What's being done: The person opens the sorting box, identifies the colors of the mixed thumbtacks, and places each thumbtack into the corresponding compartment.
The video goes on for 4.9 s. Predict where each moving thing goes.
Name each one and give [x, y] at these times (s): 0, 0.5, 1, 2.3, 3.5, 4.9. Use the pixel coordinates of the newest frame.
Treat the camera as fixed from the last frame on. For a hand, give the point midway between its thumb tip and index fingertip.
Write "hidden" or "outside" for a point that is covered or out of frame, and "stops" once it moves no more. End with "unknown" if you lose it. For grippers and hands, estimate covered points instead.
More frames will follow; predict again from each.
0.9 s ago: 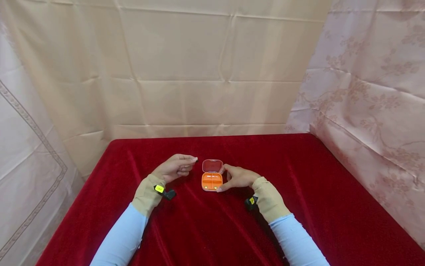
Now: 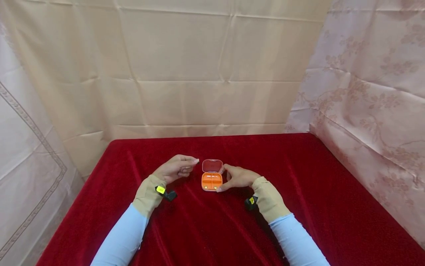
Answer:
small pale thumbtack: [198, 160] [200, 162] [203, 165] [206, 173] [209, 178] hidden
left hand: [198, 163] [201, 165] [203, 167] [206, 175] [208, 180] [207, 181]

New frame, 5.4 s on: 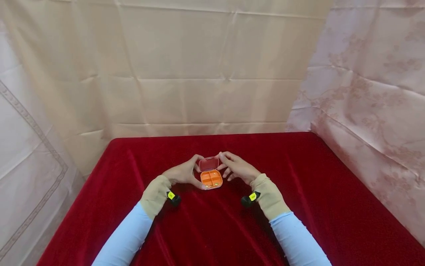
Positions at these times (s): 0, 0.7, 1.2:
left hand: [206, 174] [207, 182] [205, 185]
right hand: [218, 158] [216, 181] [214, 183]

